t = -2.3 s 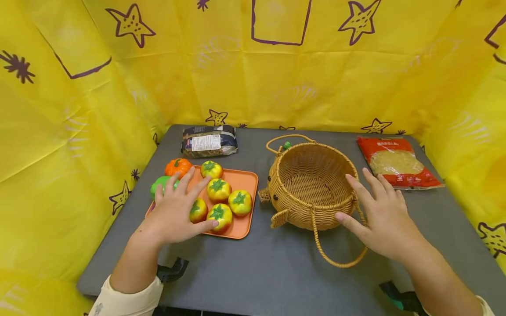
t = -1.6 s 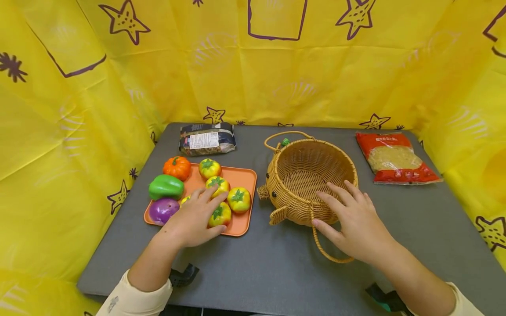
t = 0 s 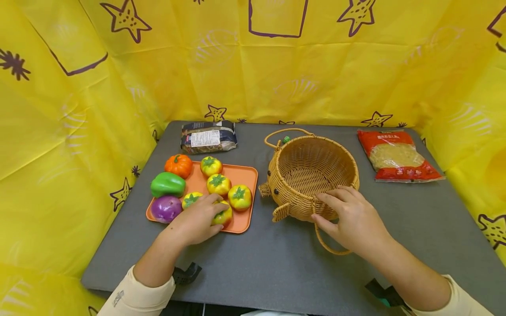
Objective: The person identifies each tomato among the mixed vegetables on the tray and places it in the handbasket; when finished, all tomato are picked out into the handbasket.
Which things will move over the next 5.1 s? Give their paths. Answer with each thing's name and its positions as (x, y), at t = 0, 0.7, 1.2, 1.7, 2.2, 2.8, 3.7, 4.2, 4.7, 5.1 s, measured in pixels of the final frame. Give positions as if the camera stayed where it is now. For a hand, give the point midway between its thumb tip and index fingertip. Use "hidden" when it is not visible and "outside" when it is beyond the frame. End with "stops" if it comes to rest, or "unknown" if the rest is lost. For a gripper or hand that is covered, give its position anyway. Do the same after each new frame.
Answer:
yellow-red toy tomato: (221, 214) (221, 209) (229, 191) (257, 166) (289, 155) (309, 172) (336, 187) stops
left hand: (222, 220) (221, 215) (227, 196) (254, 171) (285, 159) (305, 175) (289, 169) (259, 176) (248, 194) (245, 200)

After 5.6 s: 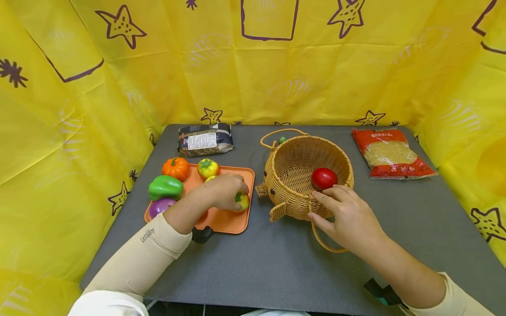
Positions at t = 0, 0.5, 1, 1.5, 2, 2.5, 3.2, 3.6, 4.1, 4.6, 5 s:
yellow-red toy tomato: (240, 201) (241, 198) (243, 183) (255, 164) (281, 156) (298, 168) (291, 182) stops
yellow-red toy tomato: (211, 181) (211, 181) (211, 181) (211, 181) (211, 181) (211, 181) (211, 181) (211, 181) (211, 181) (211, 181) (225, 188)
left hand: (240, 203) (241, 202) (245, 184) (257, 166) (284, 157) (300, 171) (296, 171) (274, 165) (243, 171) (223, 184) (222, 189)

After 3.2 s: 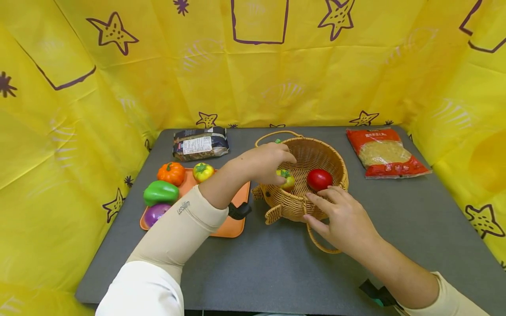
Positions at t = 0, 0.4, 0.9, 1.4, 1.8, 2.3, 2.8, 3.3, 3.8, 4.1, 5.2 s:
yellow-red toy tomato: (204, 191) (204, 191) (204, 191) (204, 191) (212, 193) (211, 193) (220, 184) (237, 171) (255, 160) (270, 154) (293, 178)
left hand: (290, 173) (268, 167) (238, 174) (218, 187) (217, 192) (216, 194) (227, 186) (243, 173) (261, 161) (276, 156) (298, 181)

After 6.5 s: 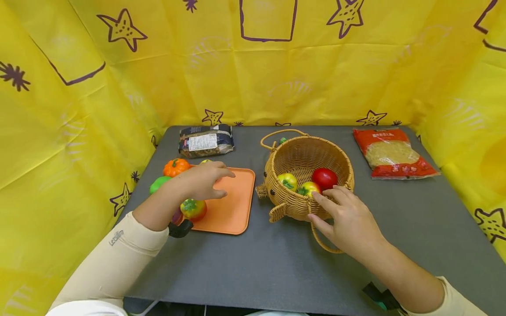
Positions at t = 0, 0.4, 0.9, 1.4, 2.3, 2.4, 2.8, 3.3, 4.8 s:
yellow-red toy tomato: (194, 208) (194, 208) (196, 208) (201, 203) (245, 173) (252, 170) (277, 158) (300, 164) (304, 162)
left hand: (227, 187) (201, 200) (199, 210) (203, 205) (247, 177) (254, 174) (281, 160) (304, 165) (245, 155)

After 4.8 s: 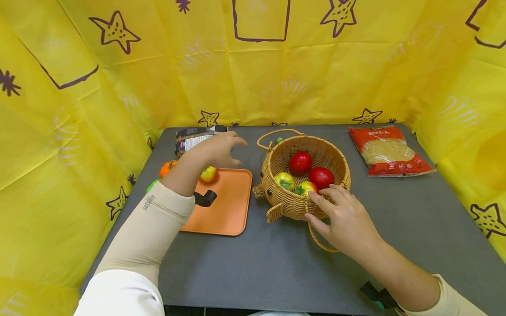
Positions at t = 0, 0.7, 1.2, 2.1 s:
yellow-red toy tomato: (207, 173) (207, 172) (207, 171) (239, 152)
left hand: (241, 156) (212, 167) (209, 171) (241, 152)

